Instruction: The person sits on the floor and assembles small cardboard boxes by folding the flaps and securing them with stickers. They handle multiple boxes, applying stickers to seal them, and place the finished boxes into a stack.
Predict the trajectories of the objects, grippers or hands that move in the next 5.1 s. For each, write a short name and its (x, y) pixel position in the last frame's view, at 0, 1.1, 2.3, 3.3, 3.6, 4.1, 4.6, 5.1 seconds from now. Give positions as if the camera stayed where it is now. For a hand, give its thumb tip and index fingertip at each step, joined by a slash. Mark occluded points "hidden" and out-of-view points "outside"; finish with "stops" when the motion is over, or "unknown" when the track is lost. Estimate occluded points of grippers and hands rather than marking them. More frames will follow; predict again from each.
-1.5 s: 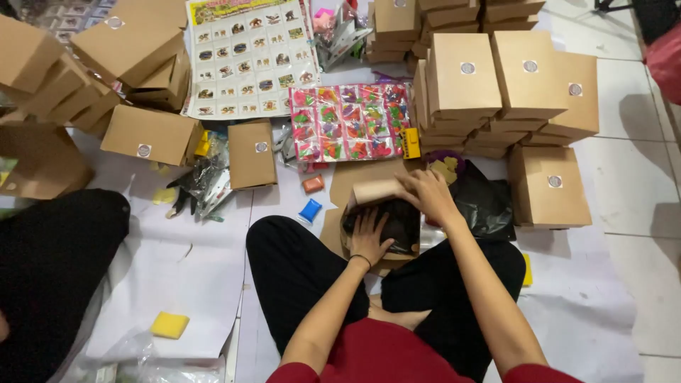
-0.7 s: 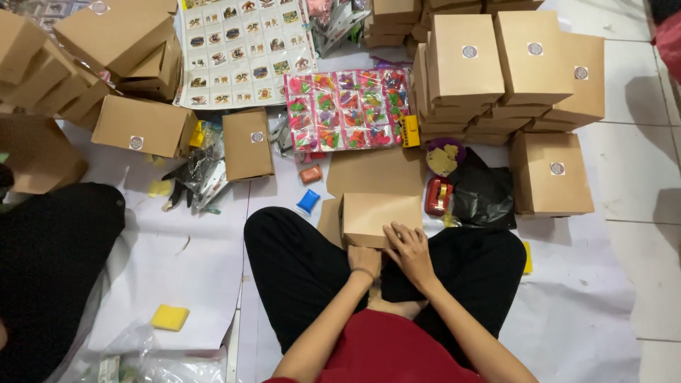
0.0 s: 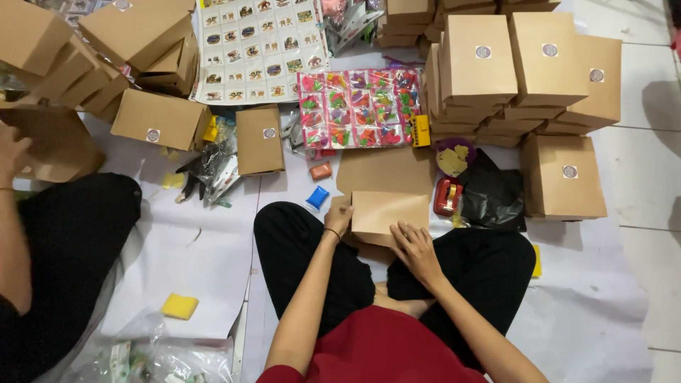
brown cardboard box with hinged lid: (388, 219) (389, 217) (392, 214) (396, 213) (396, 206) (391, 199) stops
left hand: (353, 208)/(350, 211) (352, 200)/(353, 200) (335, 193)/(350, 202) (365, 207)/(348, 216) (365, 206)/(352, 216) (357, 200)/(362, 212) stops
right hand: (391, 247)/(390, 224) (394, 239)/(393, 219) (396, 235)/(387, 215) (429, 221)/(432, 221) (426, 219)/(433, 217) (424, 209)/(427, 215) (421, 210)/(422, 213) (420, 209)/(419, 211)

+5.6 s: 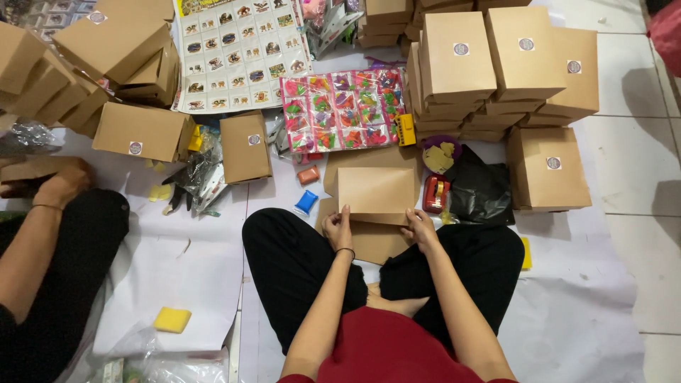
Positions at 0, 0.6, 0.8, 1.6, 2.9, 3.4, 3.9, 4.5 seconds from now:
left hand: (347, 202)/(341, 214) (350, 204)/(345, 214) (348, 204)/(344, 214) (374, 195)/(369, 174) (398, 190)/(392, 164) (374, 166)/(370, 161) stops
right hand: (410, 209)/(410, 211) (410, 206)/(411, 208) (410, 203)/(413, 206) (413, 200)/(419, 194) (405, 161)/(404, 157) (401, 165)/(401, 157) (408, 164)/(399, 155) (401, 160)/(399, 161)

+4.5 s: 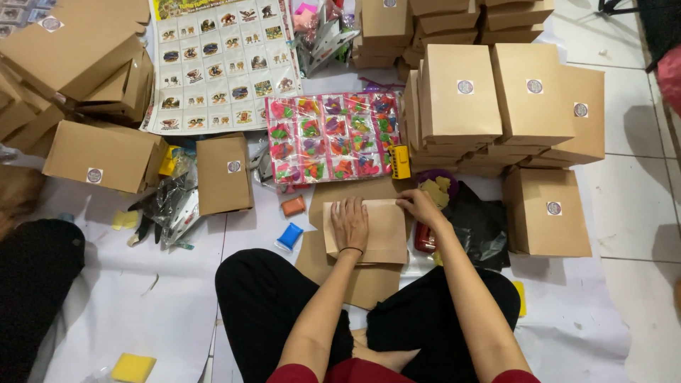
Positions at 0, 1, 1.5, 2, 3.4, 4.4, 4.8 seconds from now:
brown cardboard box with hinged lid: (365, 231) (365, 231) (364, 231) (363, 231) (366, 234) (381, 270) (384, 270)
left hand: (365, 205)/(363, 200) (364, 206)/(363, 200) (364, 207)/(362, 202) (364, 206)/(362, 201) (365, 247)/(334, 216) (370, 259)/(361, 242) (352, 259)/(362, 253)
right hand: (397, 202)/(395, 201) (404, 203)/(404, 198) (403, 204)/(402, 207) (404, 206)/(400, 200) (399, 244)/(400, 224) (404, 261)/(415, 249) (408, 261)/(416, 250)

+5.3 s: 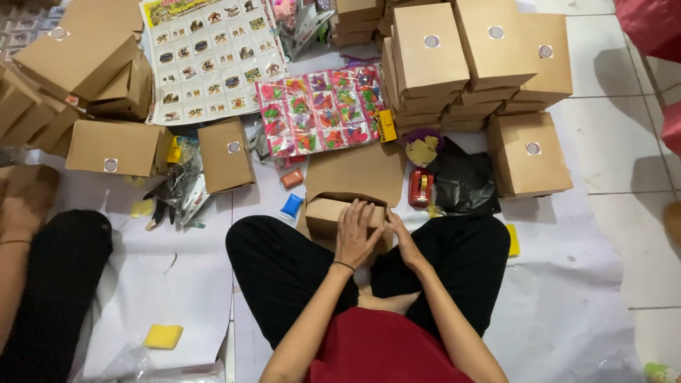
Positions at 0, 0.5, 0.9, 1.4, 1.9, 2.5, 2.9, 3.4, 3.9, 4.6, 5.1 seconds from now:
brown cardboard box with hinged lid: (345, 217) (339, 220) (335, 220) (328, 221) (326, 222) (334, 205) (337, 215) (327, 213) (326, 215) stops
left hand: (385, 228)/(374, 204) (372, 219)/(370, 208) (362, 219)/(361, 211) (358, 222)/(348, 215) (356, 226)/(346, 216) (350, 223)/(339, 227) (347, 252)/(344, 242) (363, 228)/(361, 228) (363, 231)/(360, 236) (356, 239)/(353, 236) (352, 239)/(346, 237)
right hand: (390, 220)/(385, 204) (378, 217)/(376, 206) (367, 224)/(365, 209) (367, 228)/(354, 210) (355, 237)/(359, 212) (372, 216)/(370, 200) (383, 212)/(382, 205) (371, 228)/(374, 222) (370, 225)/(368, 226) (368, 241)/(366, 230) (358, 232)/(358, 223)

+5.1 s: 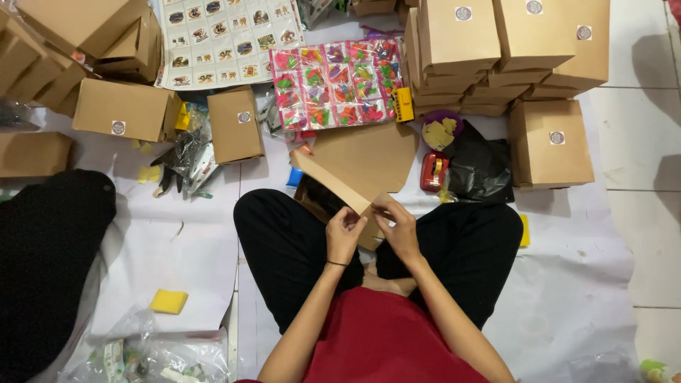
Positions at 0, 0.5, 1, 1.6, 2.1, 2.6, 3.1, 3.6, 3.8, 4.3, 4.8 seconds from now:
brown cardboard box with hinged lid: (337, 196) (337, 195) (338, 198) (340, 197) (341, 189) (341, 191) (345, 187) (348, 191) stops
left hand: (365, 221)/(360, 219) (362, 216)/(360, 216) (364, 215)/(364, 220) (369, 217)/(370, 217) (365, 204)/(370, 207) (370, 205)/(375, 210) (378, 209)/(380, 205) (381, 216)/(384, 212) (382, 214)/(383, 210) (380, 211)/(380, 210) (385, 209)/(385, 207)
right hand: (373, 214)/(373, 205) (374, 216)/(372, 209) (374, 217)/(373, 213) (379, 218)/(378, 214) (380, 209)/(380, 206) (382, 212)/(380, 209) (387, 211)/(391, 202) (389, 217)/(390, 210) (388, 217)/(389, 210) (386, 213)/(388, 207) (387, 210)/(400, 197)

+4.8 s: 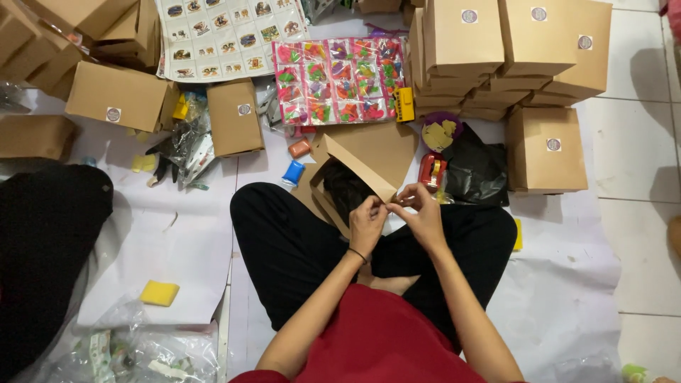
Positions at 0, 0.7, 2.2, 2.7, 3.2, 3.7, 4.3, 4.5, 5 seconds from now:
brown cardboard box with hinged lid: (352, 186) (350, 200) (344, 195) (344, 189) (346, 187) (347, 185) (347, 184) (349, 187) (352, 189)
left hand: (385, 206)/(384, 205) (388, 209)/(385, 203) (385, 199)/(384, 195) (382, 197)/(382, 188) (386, 196)/(375, 181) (387, 198)/(387, 191) (390, 194)/(387, 195) (388, 195)/(388, 189) (392, 195)/(394, 189)
right hand: (386, 208)/(400, 195) (398, 208)/(405, 190) (391, 201)/(393, 191) (399, 194)/(395, 189) (391, 202)/(389, 198) (389, 201)/(388, 197) (397, 202)/(398, 192) (390, 202)/(398, 190) (397, 194)/(404, 188)

